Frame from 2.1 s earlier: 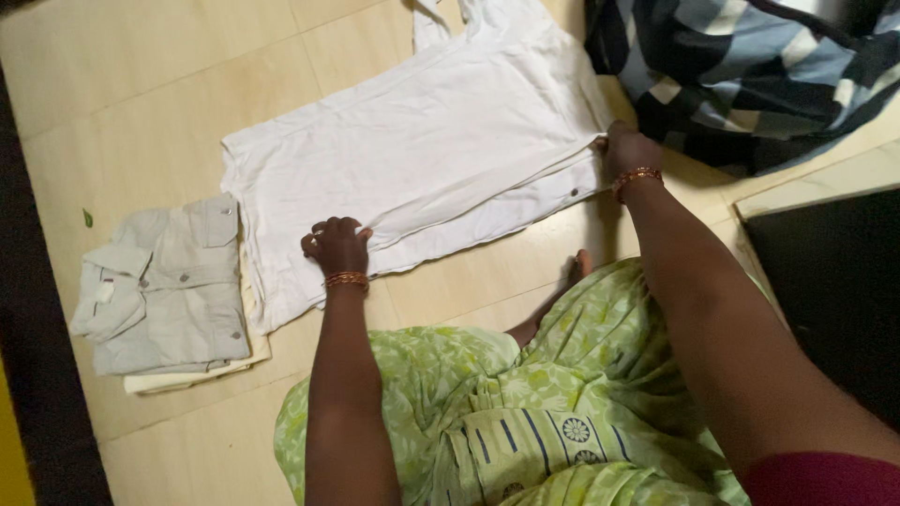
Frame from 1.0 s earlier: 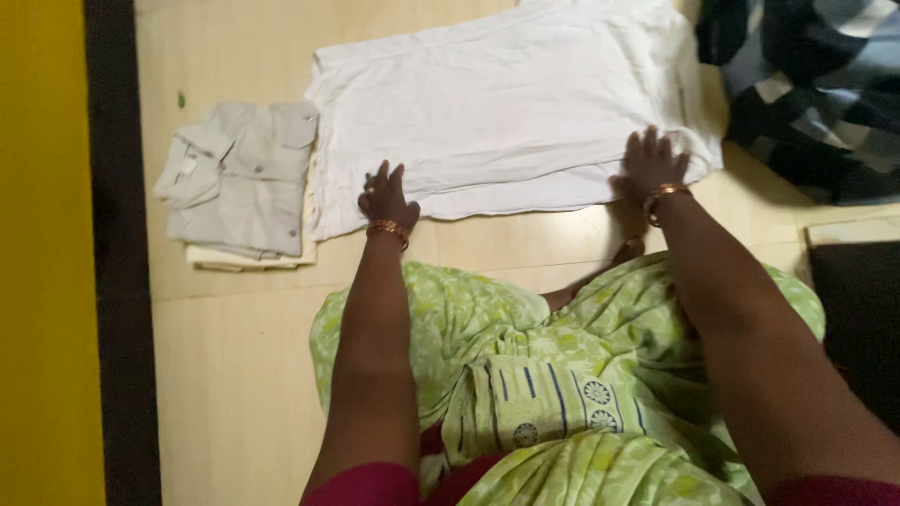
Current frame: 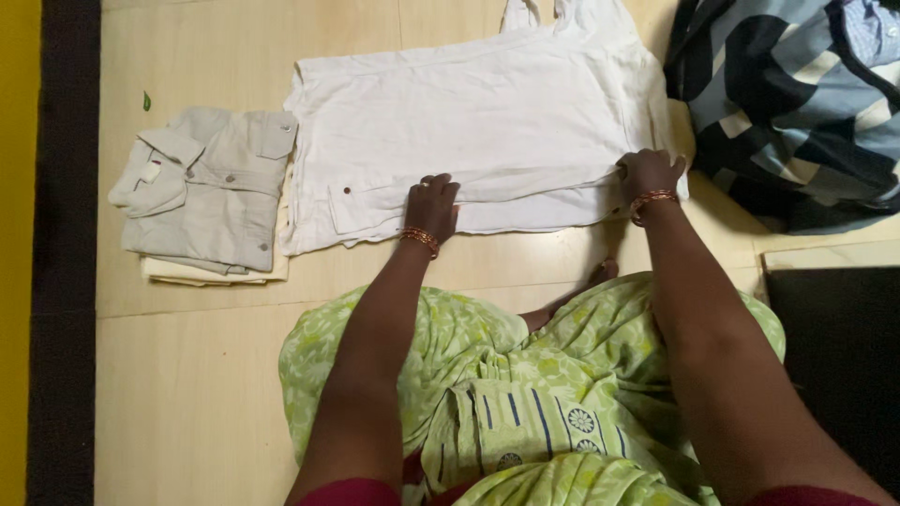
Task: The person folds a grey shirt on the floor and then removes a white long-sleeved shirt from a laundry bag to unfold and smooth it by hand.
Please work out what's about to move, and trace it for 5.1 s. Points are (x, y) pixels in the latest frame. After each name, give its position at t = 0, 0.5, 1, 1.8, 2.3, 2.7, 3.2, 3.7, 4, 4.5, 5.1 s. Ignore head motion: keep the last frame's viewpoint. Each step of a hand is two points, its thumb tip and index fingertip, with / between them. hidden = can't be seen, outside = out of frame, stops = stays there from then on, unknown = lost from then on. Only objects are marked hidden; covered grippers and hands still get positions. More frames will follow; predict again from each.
white long-sleeved shirt: (485, 134) (481, 133) (482, 134) (479, 138) (487, 134) (475, 136) (490, 138) (485, 141) (493, 137) (487, 122) (477, 117)
left hand: (458, 209)/(459, 187) (500, 193)/(497, 179) (425, 187)/(422, 177) (390, 188)/(381, 191) (382, 238)/(391, 229) (319, 174)/(330, 171) (346, 211)/(335, 206) (386, 220)/(389, 194) (392, 227)/(373, 186) (354, 211)/(348, 192) (314, 195)/(306, 180)
right hand: (627, 171)/(624, 158) (629, 167)/(635, 167) (631, 161)/(639, 165) (646, 156)/(656, 156) (661, 152)/(668, 151) (653, 146)/(646, 149) (584, 213)/(595, 209) (541, 203)/(540, 192) (562, 167)/(566, 161) (558, 148)/(560, 142) (562, 147)/(575, 136)

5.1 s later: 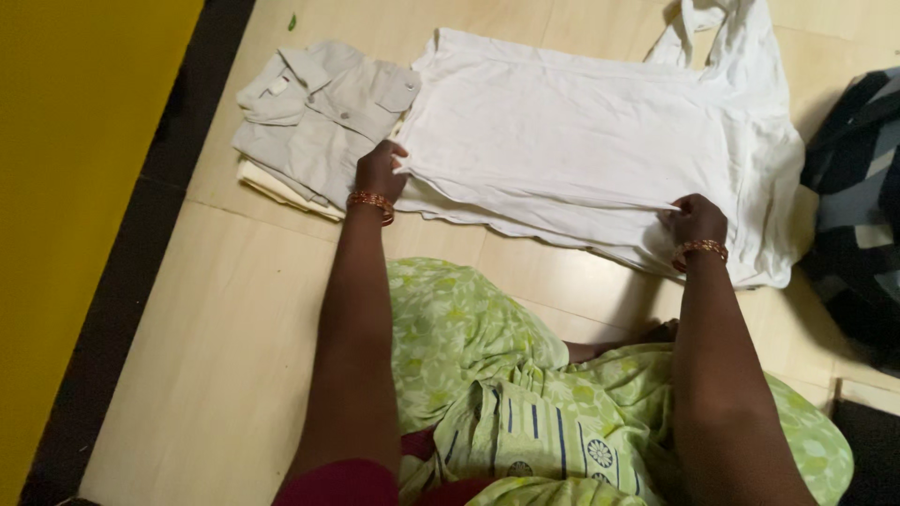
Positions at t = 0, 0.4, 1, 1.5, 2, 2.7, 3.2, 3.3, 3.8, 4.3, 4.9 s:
white long-sleeved shirt: (591, 157) (588, 157) (585, 166) (586, 164) (594, 170) (592, 165) (571, 167) (572, 165) (592, 171) stops
left hand: (408, 177)/(406, 160) (385, 176)/(373, 156) (437, 187)/(456, 124) (462, 168)/(441, 154) (408, 154)/(403, 150) (397, 176)/(387, 171) (417, 186)/(415, 183) (426, 189)/(428, 190) (451, 196)/(449, 192) (460, 197)/(448, 192) (464, 200)/(445, 186)
right hand: (660, 215)/(677, 210) (653, 204)/(671, 191) (470, 174)/(477, 158) (460, 153)/(473, 143) (599, 212)/(605, 208) (624, 204)/(635, 201) (542, 233)/(543, 230) (535, 243)/(535, 241) (559, 246)/(559, 241) (561, 250)/(560, 247) (550, 287)/(552, 278)

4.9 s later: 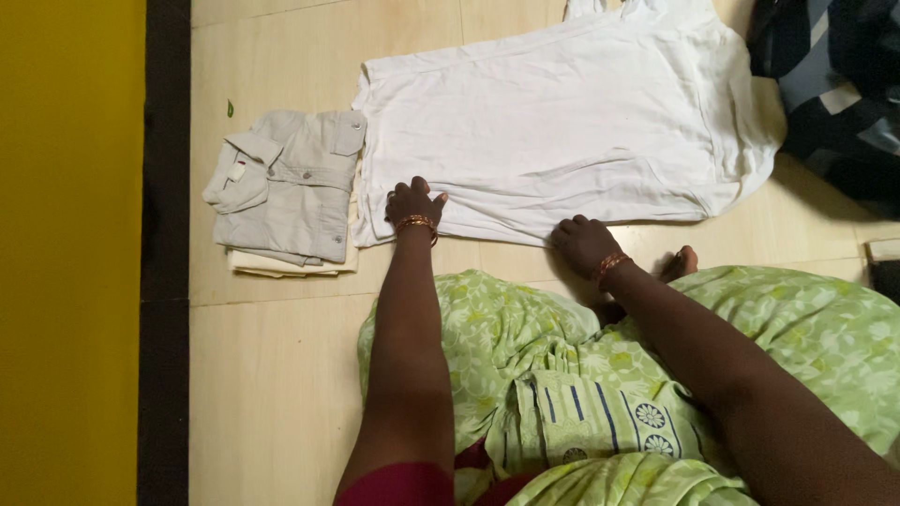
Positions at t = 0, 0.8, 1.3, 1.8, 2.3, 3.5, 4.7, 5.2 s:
white long-sleeved shirt: (562, 129) (549, 128) (546, 120) (553, 115) (536, 119) (535, 137) (536, 105) (546, 91)
left hand: (448, 198)/(424, 191) (477, 214)/(425, 181) (472, 241)/(423, 178) (439, 197)/(433, 194) (457, 219)/(456, 219) (477, 177)/(457, 150) (389, 59)/(361, 24) (369, 65)/(363, 55)
right hand: (559, 248)/(558, 240) (581, 204)/(582, 161) (664, 181)/(657, 140) (635, 177)/(632, 133) (583, 199)/(579, 158) (559, 177)/(560, 138) outside outside

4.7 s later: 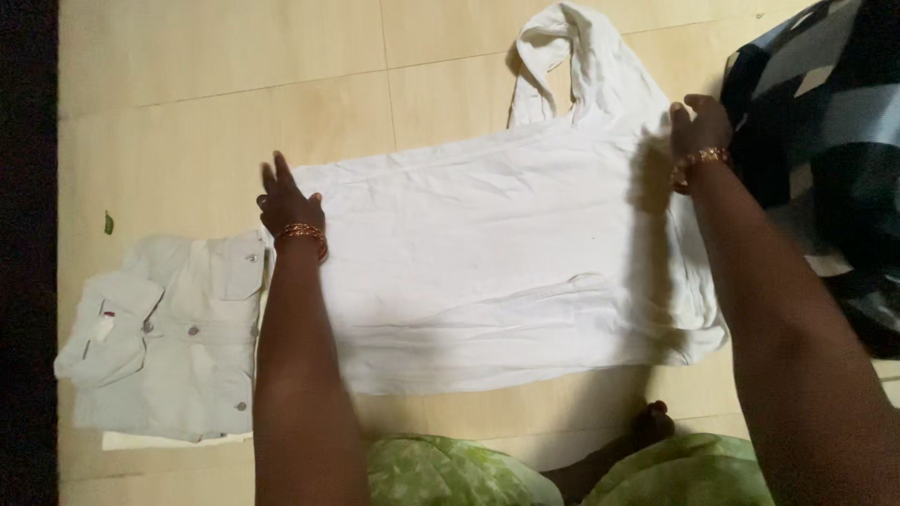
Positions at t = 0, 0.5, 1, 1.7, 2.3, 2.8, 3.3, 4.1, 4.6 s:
white long-sleeved shirt: (499, 253) (512, 260) (511, 335) (508, 343) (506, 326) (522, 328) (500, 350) (519, 343) (519, 381)
left hand: (314, 198)/(274, 160) (284, 226)/(276, 212) (297, 328)/(277, 321) (460, 318)/(439, 281) (373, 312)/(334, 285) (382, 310)/(344, 283) (430, 362)/(427, 335) (478, 360)/(472, 346) (385, 429)/(392, 410)
right hand: (672, 114)/(690, 105) (691, 119)/(693, 131) (723, 262)/(735, 243) (499, 319)/(514, 267) (644, 241)/(657, 224) (555, 180)/(553, 165) outside/(479, 460) (532, 398)/(525, 381) (548, 390)/(565, 330)

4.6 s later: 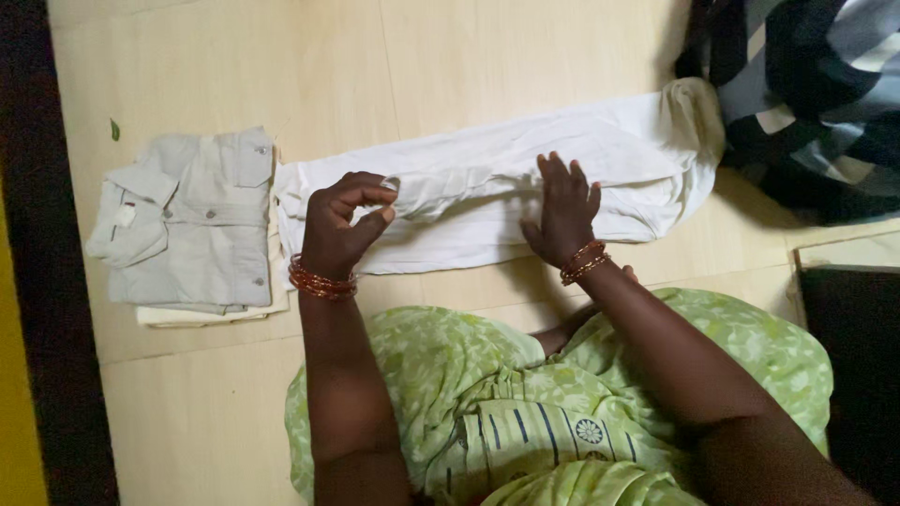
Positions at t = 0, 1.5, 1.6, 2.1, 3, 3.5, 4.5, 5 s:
white long-sleeved shirt: (499, 194) (480, 195) (480, 201) (477, 205) (474, 223) (479, 229) (499, 222) (499, 225)
left hand: (386, 214)/(391, 196) (429, 198)/(399, 168) (426, 201)/(398, 170) (380, 199)/(341, 173) (396, 225)/(374, 198) (401, 209)/(391, 193) (413, 187)/(417, 185) (412, 189)/(410, 190)
right hand: (528, 223)/(542, 164) (494, 219)/(498, 183) (477, 217)/(479, 174) (595, 151)/(606, 105) (655, 138)/(663, 139) (669, 104)/(666, 109) (665, 123)/(673, 124) (679, 136)/(685, 123)

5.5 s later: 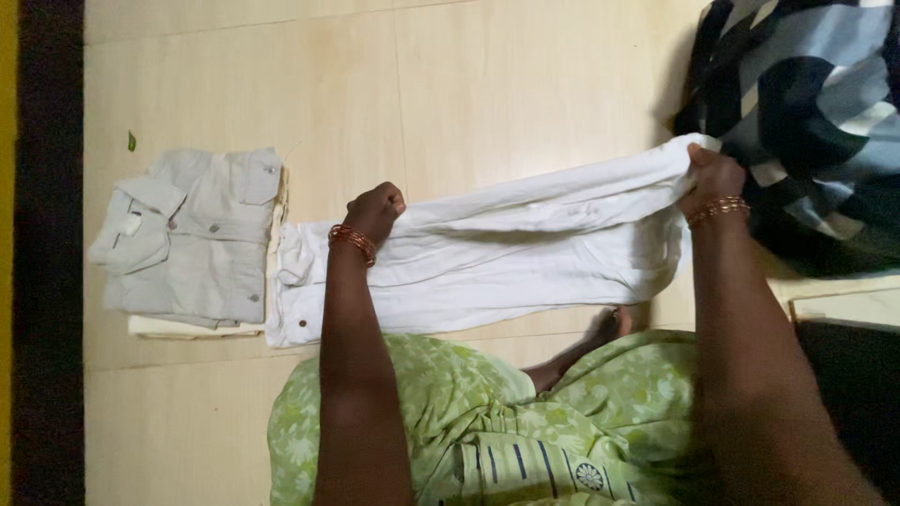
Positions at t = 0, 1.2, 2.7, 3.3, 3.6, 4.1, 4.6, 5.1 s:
white long-sleeved shirt: (492, 253) (483, 251) (503, 249) (498, 252) (489, 269) (501, 264) (488, 281) (512, 286)
left hand: (401, 206)/(398, 209) (470, 245)/(465, 224) (421, 209)/(392, 182) (384, 245)/(348, 214) (297, 256)/(301, 241) (329, 236)/(306, 235) (346, 231)/(330, 230) (324, 227)/(307, 217)
right hand: (686, 145)/(683, 143) (584, 211)/(571, 190) (612, 188)/(624, 157) (644, 209)/(665, 171) (618, 236)/(645, 204) (472, 257)/(469, 242) (400, 249)/(397, 233) (377, 279)/(380, 248)

